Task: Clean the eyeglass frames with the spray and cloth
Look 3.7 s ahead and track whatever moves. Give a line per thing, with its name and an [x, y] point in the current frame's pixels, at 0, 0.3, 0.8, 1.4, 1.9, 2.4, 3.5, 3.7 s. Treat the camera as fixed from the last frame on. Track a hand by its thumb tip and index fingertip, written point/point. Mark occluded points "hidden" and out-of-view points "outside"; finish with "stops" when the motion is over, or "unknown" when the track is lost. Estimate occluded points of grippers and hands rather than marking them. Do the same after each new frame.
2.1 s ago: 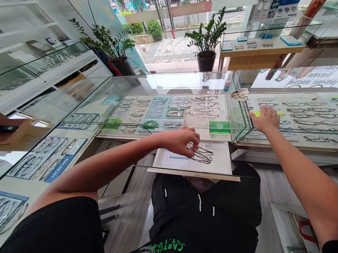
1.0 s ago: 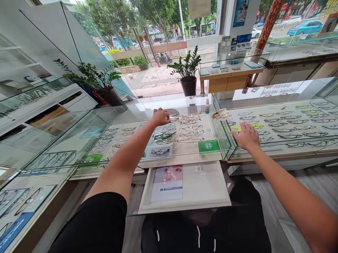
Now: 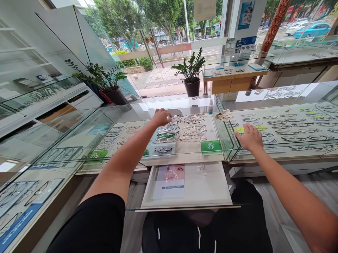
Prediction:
left hand: [171, 119]/[172, 120] [172, 120]/[173, 121] [171, 119]/[172, 120] [170, 119]/[170, 121] [171, 118]/[171, 119] [169, 118]/[169, 119] [203, 172]/[207, 178] [201, 172]/[204, 176]

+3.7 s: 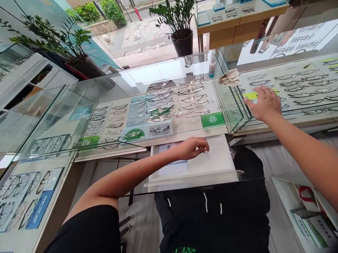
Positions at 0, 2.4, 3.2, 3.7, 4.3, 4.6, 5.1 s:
thin silver eyeglass frame: hidden [187, 122] [193, 97] [175, 86] [165, 79] [161, 82] [161, 82]
left hand: [205, 150]/[207, 154] [193, 131]/[192, 126] [176, 94]/[187, 92] unknown

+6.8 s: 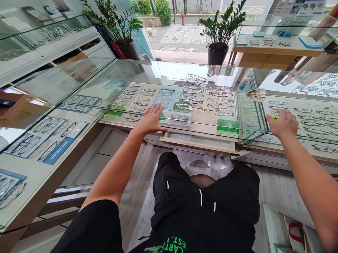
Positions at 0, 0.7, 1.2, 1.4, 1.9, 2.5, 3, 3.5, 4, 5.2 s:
left hand: [171, 129]/[163, 106] [172, 119]/[163, 109] [208, 188]/[204, 184] [209, 189]/[206, 187] [190, 187]/[189, 185] [188, 146]/[190, 145] [159, 105]/[153, 99] stops
right hand: [267, 113]/[277, 110] [267, 115]/[275, 111] [268, 120]/[275, 109] [270, 124]/[277, 109] [270, 126]/[278, 110] [270, 117]/[277, 114] [268, 115]/[273, 112] [267, 115]/[274, 112] [268, 116]/[274, 113] [217, 109]/[217, 112]

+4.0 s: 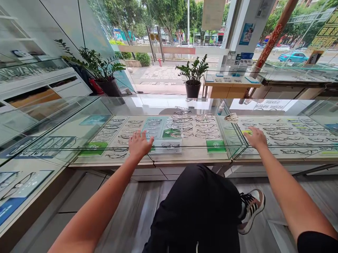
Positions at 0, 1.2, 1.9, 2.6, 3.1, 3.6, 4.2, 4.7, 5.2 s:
thin metal eyeglass frame with tag: [208, 136] [204, 133] [204, 119] [175, 103] [164, 100] stops
rose-gold eyeglass frame: [180, 135] [180, 135] [180, 135] [180, 135] [179, 135] [179, 133] [178, 126] [178, 122] [178, 121]
left hand: [152, 136]/[145, 131] [151, 138]/[145, 132] [152, 134]/[147, 131] [178, 108]/[178, 111] [167, 101]/[168, 104] stops
right hand: [245, 132]/[248, 128] [206, 133]/[206, 135] [208, 117]/[209, 119] [179, 105]/[179, 108] [178, 131]/[182, 131] [181, 133]/[183, 135] [182, 124]/[183, 128] [180, 118]/[182, 119] [180, 118]/[180, 118]

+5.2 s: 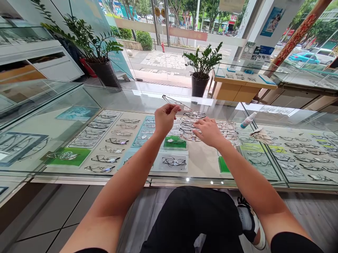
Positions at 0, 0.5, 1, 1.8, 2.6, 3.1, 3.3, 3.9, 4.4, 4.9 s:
right hand: [193, 130]/[192, 128] [192, 129]/[192, 125] [192, 126]/[192, 125] [194, 124]/[194, 124] [195, 125]/[192, 131] [198, 124]/[195, 130] [201, 123]/[197, 129] [199, 124]/[195, 129] [194, 128]/[193, 129] [197, 127]/[197, 130]

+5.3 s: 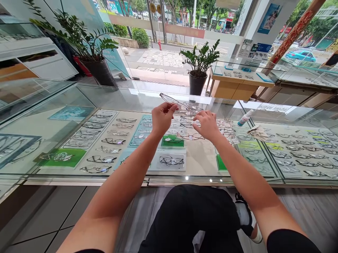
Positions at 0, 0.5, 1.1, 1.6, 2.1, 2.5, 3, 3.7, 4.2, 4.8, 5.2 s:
thin metal eyeglass frame with tag: [174, 101] [175, 102] [191, 116] [196, 112] [200, 109] [193, 110] [192, 109] [290, 85] [314, 102] [312, 105] [294, 105]
beige cleaning cloth: [257, 131] [257, 131] [257, 131] [257, 131] [257, 131] [257, 131] [257, 131] [257, 131] [257, 131] [264, 129] [230, 119]
left hand: [178, 104]/[177, 108] [179, 105]/[178, 108] [186, 115]/[188, 117] [188, 115]/[191, 115] [192, 118]/[192, 116] [193, 120]/[192, 116] [187, 115]/[192, 111] [181, 115]/[183, 114] [249, 117]/[234, 106] [259, 131]/[255, 128] [221, 105]/[212, 109]
right hand: [193, 124]/[192, 124] [191, 132]/[192, 136] [196, 112]/[192, 119] [203, 111]/[202, 114] [213, 105]/[214, 109] [201, 117]/[203, 121] [198, 121]/[199, 125] [270, 102]/[267, 101] [293, 111]/[290, 110] [293, 114]/[289, 114] [279, 113]/[276, 116]

